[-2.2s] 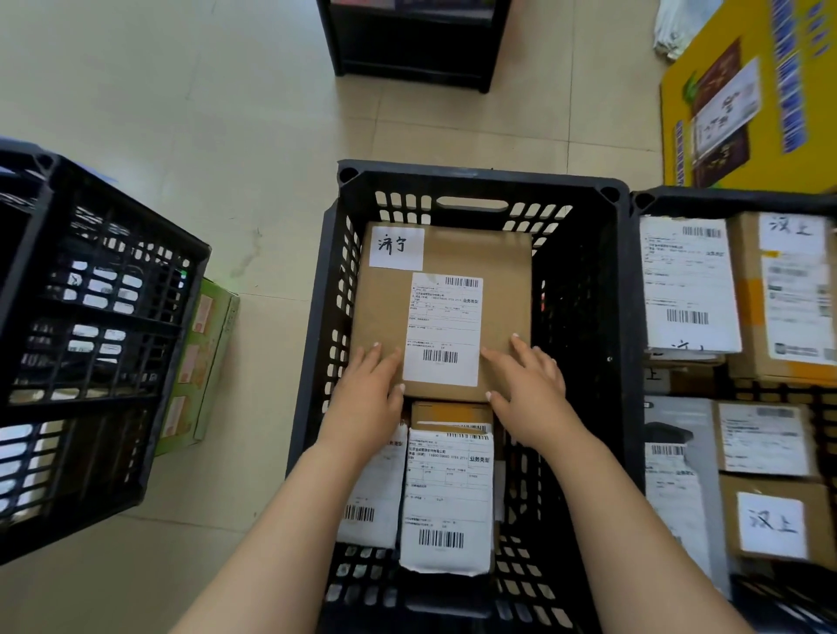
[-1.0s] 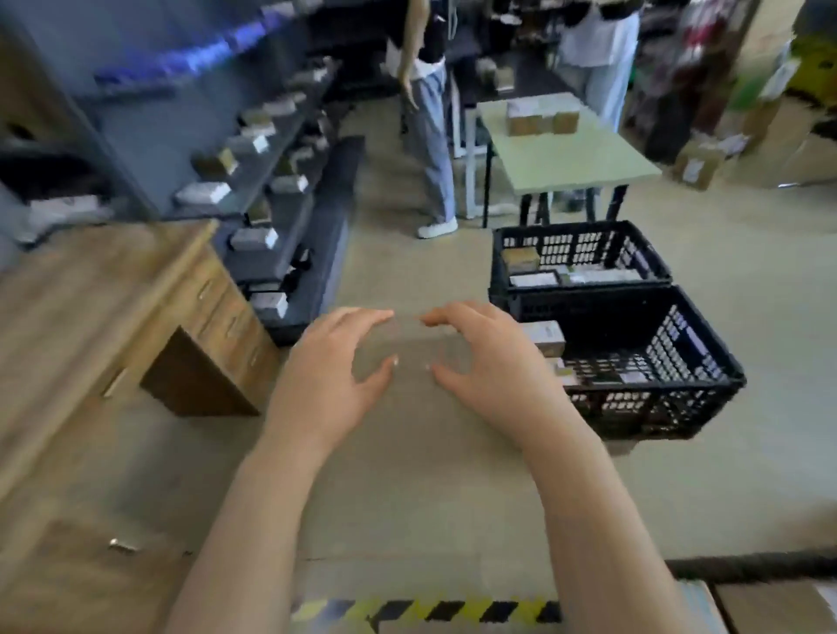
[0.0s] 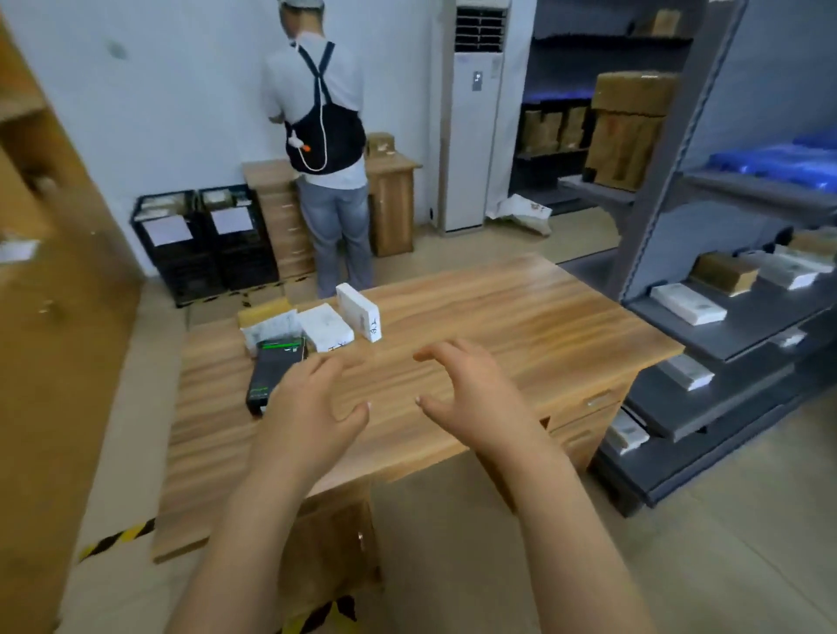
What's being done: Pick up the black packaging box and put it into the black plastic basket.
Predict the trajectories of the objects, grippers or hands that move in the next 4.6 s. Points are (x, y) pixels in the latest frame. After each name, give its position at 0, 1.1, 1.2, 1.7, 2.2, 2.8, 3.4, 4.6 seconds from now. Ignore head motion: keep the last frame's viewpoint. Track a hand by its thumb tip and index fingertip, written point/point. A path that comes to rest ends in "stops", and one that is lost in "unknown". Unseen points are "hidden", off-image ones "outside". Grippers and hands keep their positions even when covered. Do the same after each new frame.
black packaging box with green accents: (273, 373) (273, 373) (278, 372) (263, 374) (236, 376) (219, 399) (181, 264) (244, 146)
left hand: (369, 404)/(363, 358) (268, 385)/(261, 349) (274, 391)/(266, 354) (272, 395)/(258, 352) (245, 399)/(227, 354) (217, 429)/(192, 396) (176, 317)/(149, 273) (222, 225)/(196, 169)
right hand: (417, 397)/(413, 353) (288, 384)/(286, 357) (287, 391)/(287, 363) (280, 402)/(282, 363) (255, 404)/(252, 370) (235, 424)/(221, 389) (206, 307)/(187, 264) (261, 223)/(234, 161)

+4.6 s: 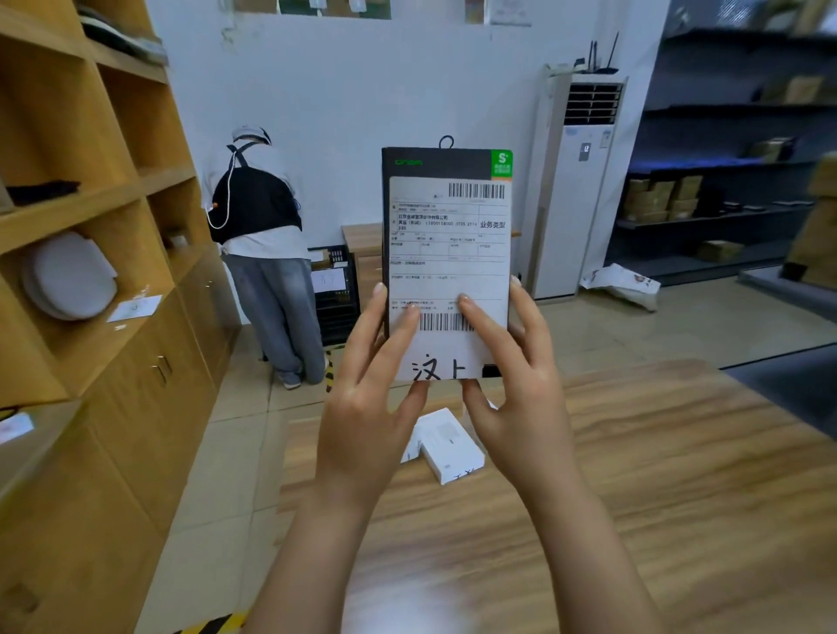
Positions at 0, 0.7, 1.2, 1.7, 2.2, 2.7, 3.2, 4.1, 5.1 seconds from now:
black packaging box with green accents: (447, 264) (737, 407) outside hidden hidden hidden hidden hidden hidden
left hand: (418, 378)/(406, 310) (715, 512)/(698, 422) (775, 613)/(802, 521) outside unknown
right hand: (470, 379)/(463, 302) (743, 519)/(744, 434) (823, 631)/outside unknown

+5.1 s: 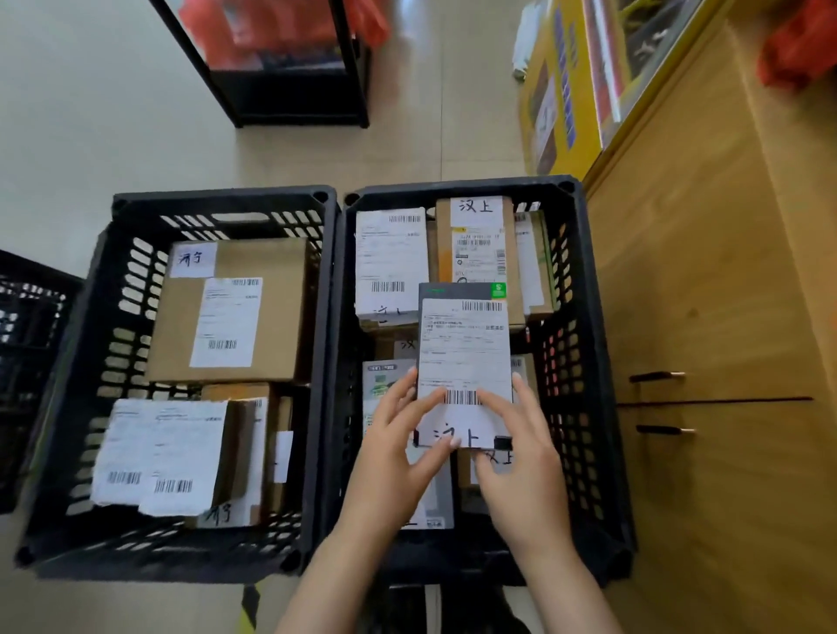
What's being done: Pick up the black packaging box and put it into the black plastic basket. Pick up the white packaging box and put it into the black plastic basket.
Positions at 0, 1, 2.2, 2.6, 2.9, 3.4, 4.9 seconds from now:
black packaging box with green accents: (464, 366) (490, 422) (491, 421) (491, 421) (491, 421) hidden hidden
left hand: (456, 441)/(451, 390) (483, 485)/(476, 433) (373, 507)/(366, 437) unknown
right hand: (479, 449)/(471, 393) (509, 495)/(499, 436) (420, 485)/(394, 413) unknown

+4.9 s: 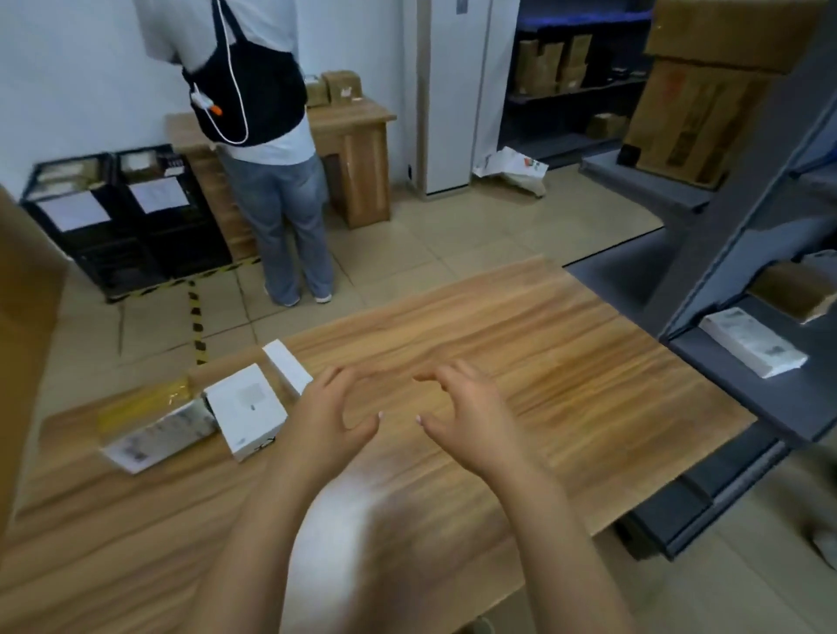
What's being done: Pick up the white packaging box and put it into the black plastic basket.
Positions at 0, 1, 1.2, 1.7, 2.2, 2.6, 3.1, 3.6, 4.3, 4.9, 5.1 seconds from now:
white packaging box with shipping label: (288, 369) (282, 360) (292, 365) (328, 383) (320, 339) (314, 206) (319, 75) (341, 124) (345, 83) (343, 93) (344, 99)
left hand: (381, 413)/(380, 372) (278, 433)/(267, 405) (290, 433)/(277, 406) (345, 442)/(317, 402) (334, 397)/(311, 356) (318, 291)/(292, 234) (323, 199)/(293, 127) (351, 198)/(322, 132) (335, 206)/(320, 136) (327, 216)/(311, 136) (326, 221)/(312, 141)
right hand: (417, 419)/(415, 379) (294, 404)/(279, 376) (320, 396)/(309, 370) (367, 425)/(351, 390) (361, 382)/(338, 346) (353, 285)/(336, 223) (369, 200)/(350, 100) (374, 195)/(362, 140) (381, 199)/(369, 122) (383, 206)/(368, 128) (383, 211)/(368, 130)

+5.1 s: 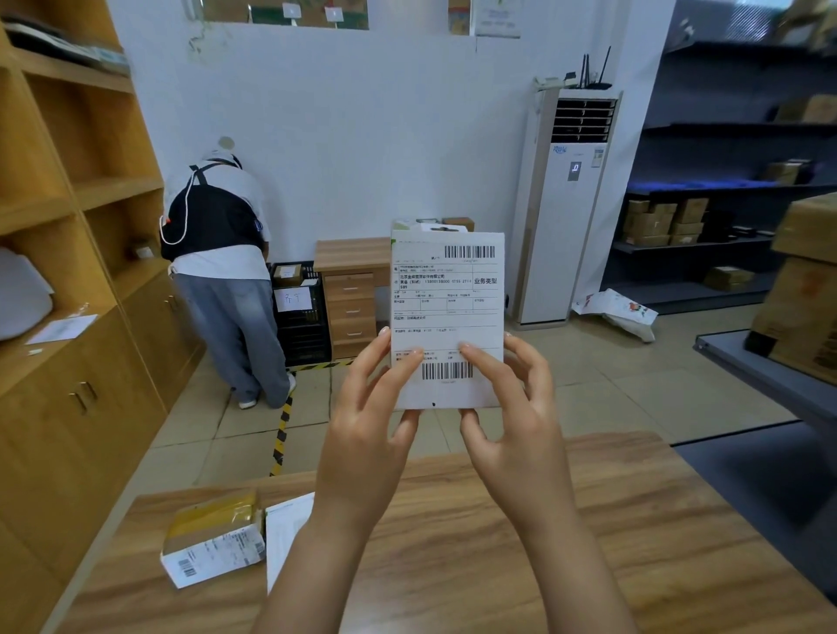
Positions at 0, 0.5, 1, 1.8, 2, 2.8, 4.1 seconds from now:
white packaging box with shipping label: (447, 320) (440, 322) (415, 414) outside hidden hidden hidden
left hand: (412, 410)/(413, 349) (410, 410)/(409, 352) (401, 482)/(401, 426) outside unknown
right hand: (468, 410)/(465, 346) (463, 411)/(457, 347) (436, 486)/(422, 437) outside unknown

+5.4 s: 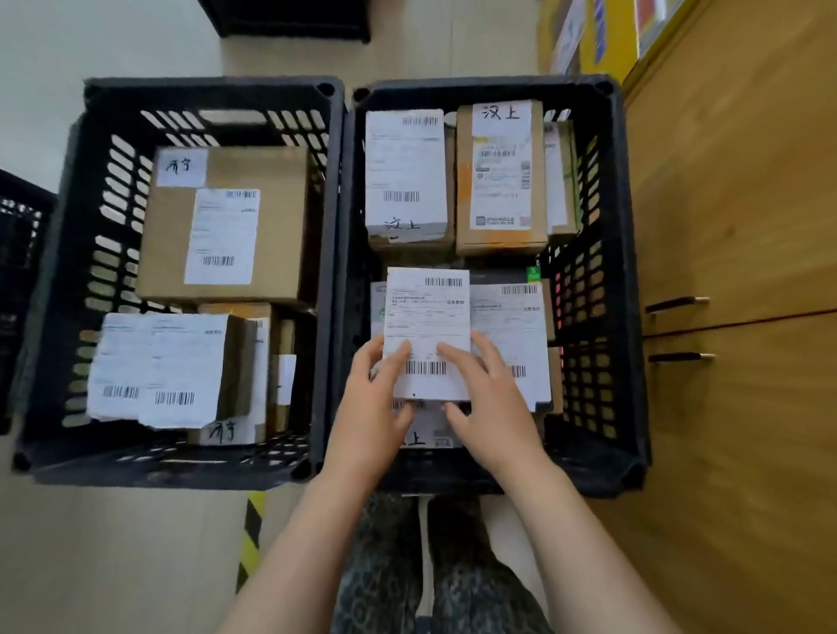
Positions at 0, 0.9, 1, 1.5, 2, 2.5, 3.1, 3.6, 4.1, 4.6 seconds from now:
white packaging box with shipping label: (428, 333) (402, 334) (402, 334) (402, 334) (402, 334) hidden hidden hidden hidden hidden
left hand: (412, 401)/(407, 338) (406, 386)/(404, 323) (396, 379)/(390, 314) outside unknown
right hand: (447, 399)/(439, 340) (432, 382)/(419, 330) (434, 379)/(418, 323) (184, 563)/(39, 408) unknown

